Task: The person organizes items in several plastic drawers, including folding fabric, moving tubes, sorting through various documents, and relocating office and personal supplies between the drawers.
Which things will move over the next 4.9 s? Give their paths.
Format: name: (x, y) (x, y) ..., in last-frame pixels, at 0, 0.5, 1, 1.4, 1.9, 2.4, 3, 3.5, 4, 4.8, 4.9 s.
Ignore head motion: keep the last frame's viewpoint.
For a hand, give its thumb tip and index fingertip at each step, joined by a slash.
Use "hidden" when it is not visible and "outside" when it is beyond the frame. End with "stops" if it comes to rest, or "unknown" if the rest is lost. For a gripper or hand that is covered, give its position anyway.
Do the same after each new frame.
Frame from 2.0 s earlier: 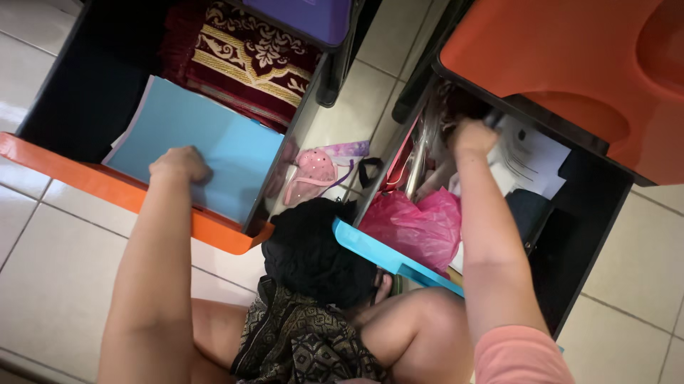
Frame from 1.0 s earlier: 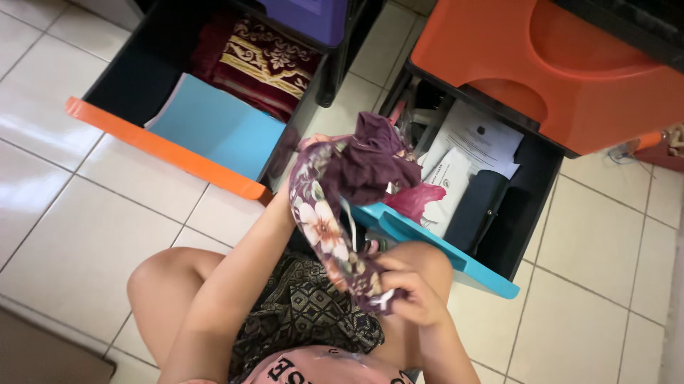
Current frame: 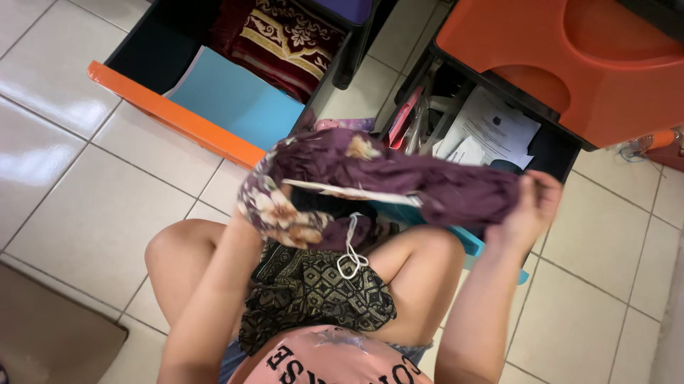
purple floral drawstring bag: (369, 183) (346, 177) (362, 157) (322, 177) (366, 176) (307, 170) (323, 169) outside outside outside outside
left hand: (277, 170)/(294, 157) (228, 146)/(224, 100) (308, 210)/(281, 135) (275, 167)/(269, 144) (297, 202)/(299, 180) (316, 186)/(309, 170) (305, 155)/(289, 123) (213, 0)/outside unknown
right hand: (523, 177)/(533, 176) (519, 184)/(538, 169) (420, 144)/(393, 124) (399, 181)/(372, 168) (405, 175)/(390, 161) (343, 148)/(333, 139) (353, 168)/(355, 164) (328, 168)/(329, 151) (314, 199)/(311, 180) (412, 142)/(409, 143) (395, 147)/(398, 148)

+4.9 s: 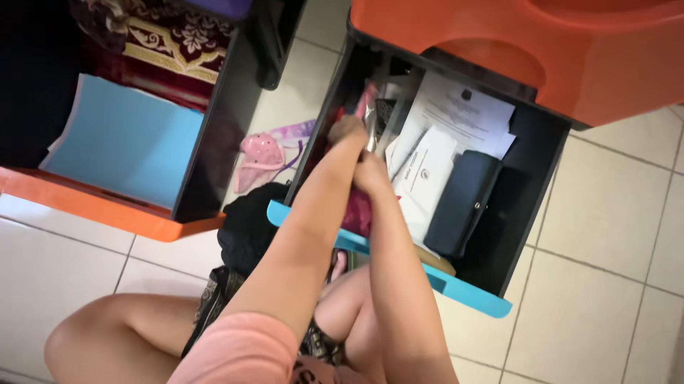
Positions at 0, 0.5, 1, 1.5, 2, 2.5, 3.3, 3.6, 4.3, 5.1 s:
book cover roll with pink label: (363, 109) (361, 125) (293, 172) (174, 151) (133, 219) (233, 231) (162, 319) (112, 347) (174, 327) (97, 345)
clear plastic film roll: (373, 126) (378, 133) (378, 113) (374, 102) (386, 113) (457, 259) (295, 354) (164, 316) (227, 368) outside
left hand: (358, 131)/(352, 130) (374, 111)/(362, 103) (297, 207)/(288, 150) (270, 171)/(235, 145) (221, 214)/(179, 209) (220, 315)/(245, 286) (193, 362)/(168, 353) outside outside outside
right hand: (350, 164)/(356, 160) (354, 162)/(382, 149) (356, 167)/(369, 156) (350, 152)/(349, 142) (355, 164)/(359, 153) (446, 261)/(433, 238) (288, 343)/(295, 361) outside/(249, 363) (244, 355)/(244, 339) (278, 376)/(284, 352)

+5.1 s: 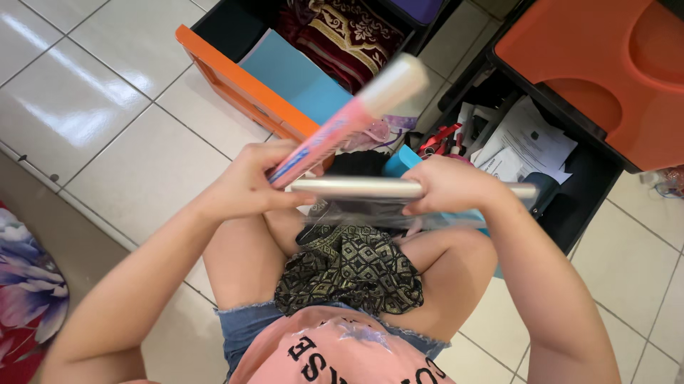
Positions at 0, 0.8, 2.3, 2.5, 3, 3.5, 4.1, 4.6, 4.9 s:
book cover roll with pink label: (331, 133) (344, 219) (333, 240) (335, 232) (367, 211) (369, 233) (336, 85) outside (258, 24)
clear plastic film roll: (406, 189) (434, 200) (421, 202) (384, 216) (392, 192) (389, 224) (349, 77) outside (266, 25)
left hand: (308, 199)/(314, 170) (331, 245)/(326, 233) (330, 255)/(320, 238) (323, 279)/(332, 267) (372, 247)/(375, 218) (385, 263)/(387, 247) (287, 162)/(310, 114) (253, 19)/outside (251, 39)/(265, 19)
right hand: (408, 212)/(414, 199) (388, 220)/(390, 209) (390, 221)/(395, 218) (386, 205)/(389, 205) (389, 201)/(387, 195) (406, 174)/(402, 154) (386, 85)/(385, 75) (361, 118)/(358, 107) (360, 119)/(356, 106)

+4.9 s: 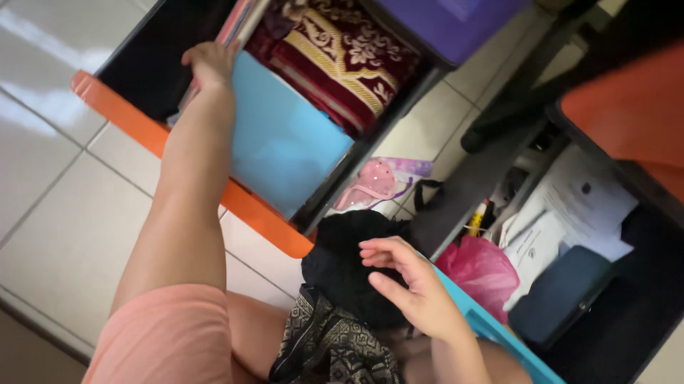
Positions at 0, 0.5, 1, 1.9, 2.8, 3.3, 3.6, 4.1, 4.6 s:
white pump bottle: hidden hidden hidden (501, 254) (444, 137) (348, 108) (376, 112) (365, 106) hidden
dark blue wallet: (560, 295) (560, 295) (559, 280) hidden hidden hidden hidden hidden hidden
white printed papers: (564, 215) (564, 215) (556, 217) (575, 270) (564, 290) (565, 298) (560, 298) (564, 299) (572, 302)
left hand: (214, 65)/(230, 33) (410, 178)/(428, 158) (524, 226)/(510, 212) (523, 227)/(498, 212) (481, 167)/(467, 129) (367, 102)/(351, 54) (413, 112)/(393, 59) (399, 86)/(388, 49) (352, 168)/(355, 138)
right hand: (373, 276)/(365, 245) (519, 222)/(520, 210) (546, 270)/(550, 256) (602, 287)/(610, 250) (593, 288)/(603, 256) (592, 291)/(601, 258) stops

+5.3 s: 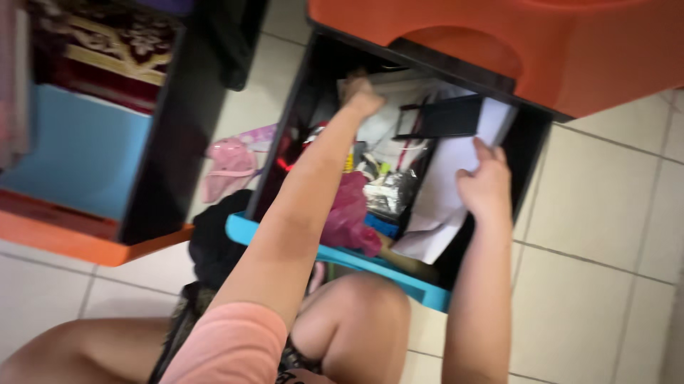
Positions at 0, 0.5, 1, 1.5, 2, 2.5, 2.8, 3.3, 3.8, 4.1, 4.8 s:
translucent white plastic pouch: (385, 101) (384, 114) (308, 125) (251, 184) (229, 208) (236, 207) (238, 214) (198, 268) (292, 291) (248, 298) (8, 40)
white printed papers: (449, 187) (448, 183) (451, 174) (422, 142) stops
left hand: (386, 103)/(371, 72) (380, 94)/(386, 82) (279, 136)/(271, 124) (176, 219)/(146, 192) (170, 239)/(120, 208) (156, 231)/(124, 220) (159, 217)/(134, 202) (114, 295)/(91, 305) outside (207, 338)/(225, 270) (39, 48)/(9, 23)
right hand: (465, 172)/(476, 138) (469, 167)/(481, 136) (461, 168)/(471, 130) (380, 192)/(373, 176) (310, 197)/(329, 159) (305, 196)/(302, 184) (295, 216)/(297, 207) (336, 238)/(334, 226) (340, 281)/(310, 229) (298, 288)/(283, 245) (248, 281)/(256, 224)

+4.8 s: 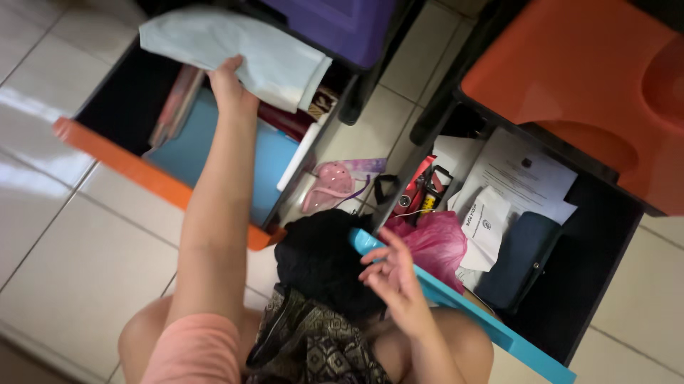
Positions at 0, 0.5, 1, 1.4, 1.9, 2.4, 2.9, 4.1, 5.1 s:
translucent white plastic pouch: (235, 53) (269, 52) (295, 66) stops
dark blue wallet: (518, 261) (518, 261) (518, 261) (525, 245) (423, 159) (251, 138) (246, 164) (265, 167) (265, 167)
white printed papers: (508, 192) (508, 192) (508, 192) (508, 192) (508, 192) (500, 201) (472, 186) (487, 166) (497, 191)
left hand: (244, 62)/(226, 41) (286, 64)/(246, 66) (499, 223)/(498, 207) (500, 265)/(491, 234) (433, 183)/(392, 110) (249, 144)/(241, 104) (260, 166)/(251, 147) (452, 183)/(459, 172) (461, 187)/(459, 185)
right hand: (370, 277)/(382, 231) (372, 286)/(372, 244) (519, 235)/(570, 218) (513, 239)/(567, 231) (535, 220)/(513, 193) (503, 248)/(541, 239) (505, 229)/(498, 208) (522, 221)/(531, 214) (516, 234)/(513, 225)

